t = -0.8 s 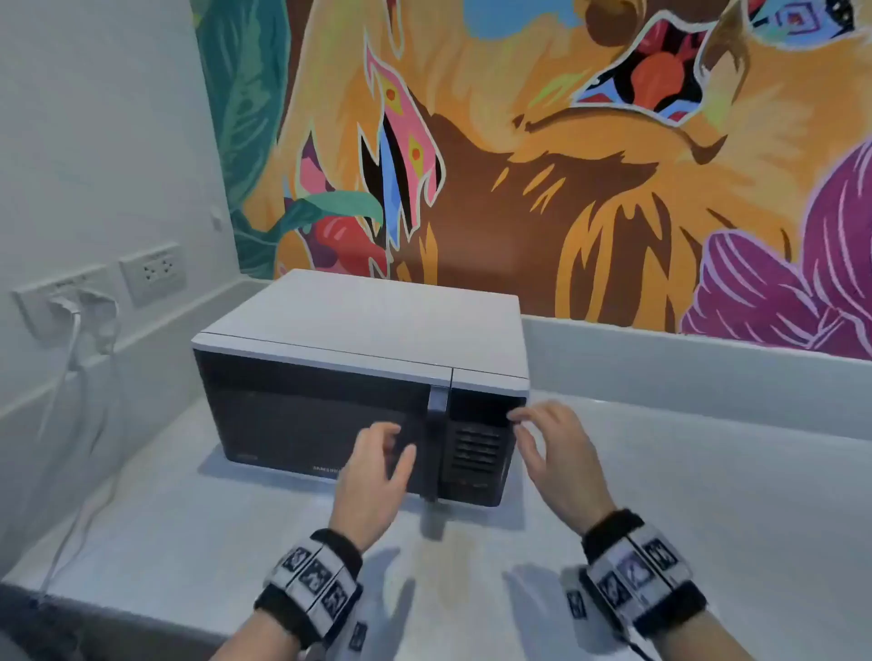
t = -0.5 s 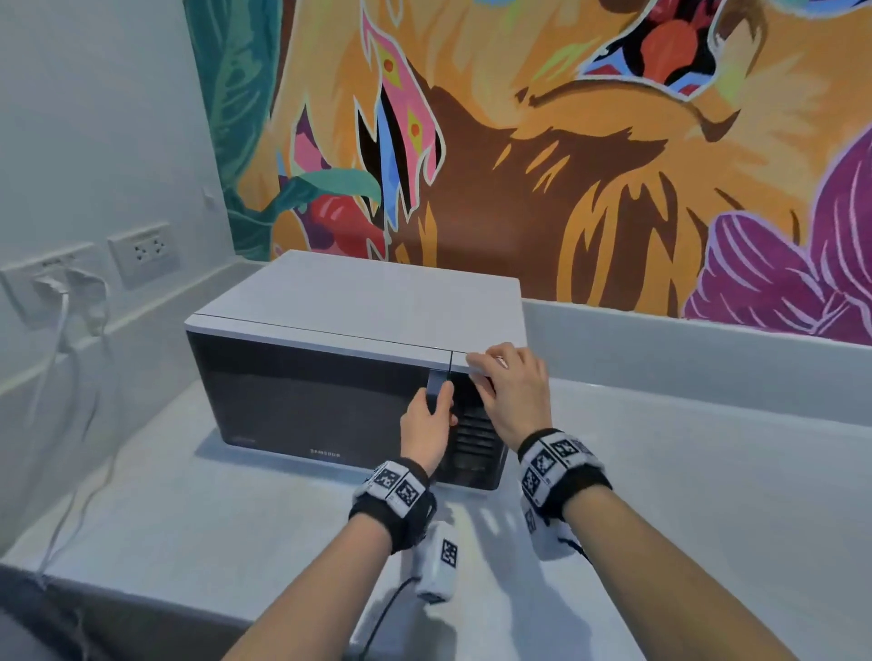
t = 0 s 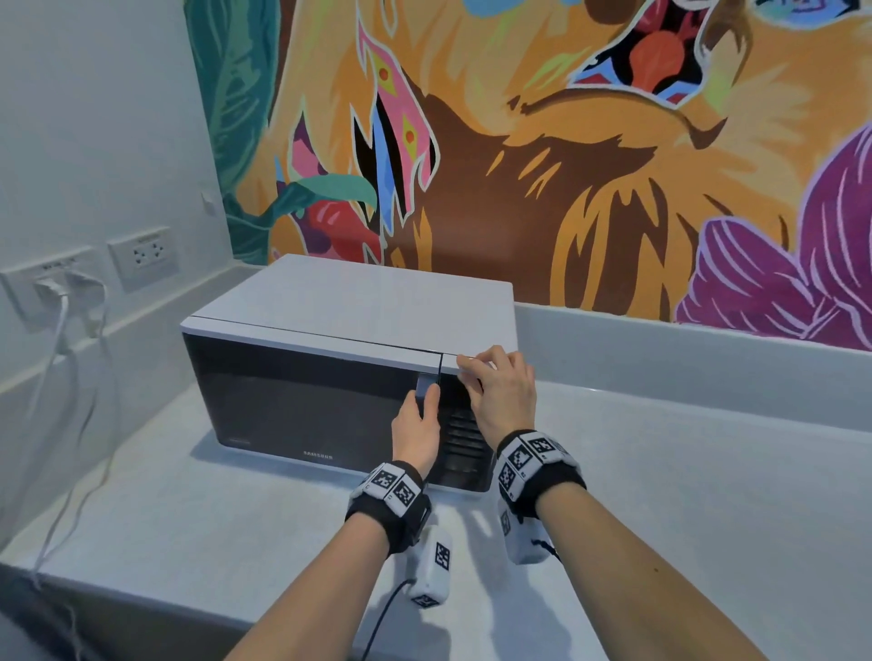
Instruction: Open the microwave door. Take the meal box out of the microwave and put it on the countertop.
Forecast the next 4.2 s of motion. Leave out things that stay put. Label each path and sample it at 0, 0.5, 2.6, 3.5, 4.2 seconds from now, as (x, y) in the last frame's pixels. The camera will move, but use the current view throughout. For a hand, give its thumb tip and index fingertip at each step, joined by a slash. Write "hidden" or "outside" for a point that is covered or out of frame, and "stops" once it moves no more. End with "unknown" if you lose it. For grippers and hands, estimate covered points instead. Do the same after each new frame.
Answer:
black microwave door: (313, 399) (304, 417) (158, 467) stops
clear lidded meal box: hidden hidden (344, 392) (595, 536) (602, 502)
left hand: (437, 381)/(425, 399) (428, 398)/(395, 357) (320, 371)/(306, 383) (581, 537)/(533, 490) (587, 500)/(542, 457)
right hand: (465, 375)/(460, 365) (471, 391)/(463, 367) (370, 387)/(364, 387) (636, 555)/(650, 531) (638, 518)/(666, 507)

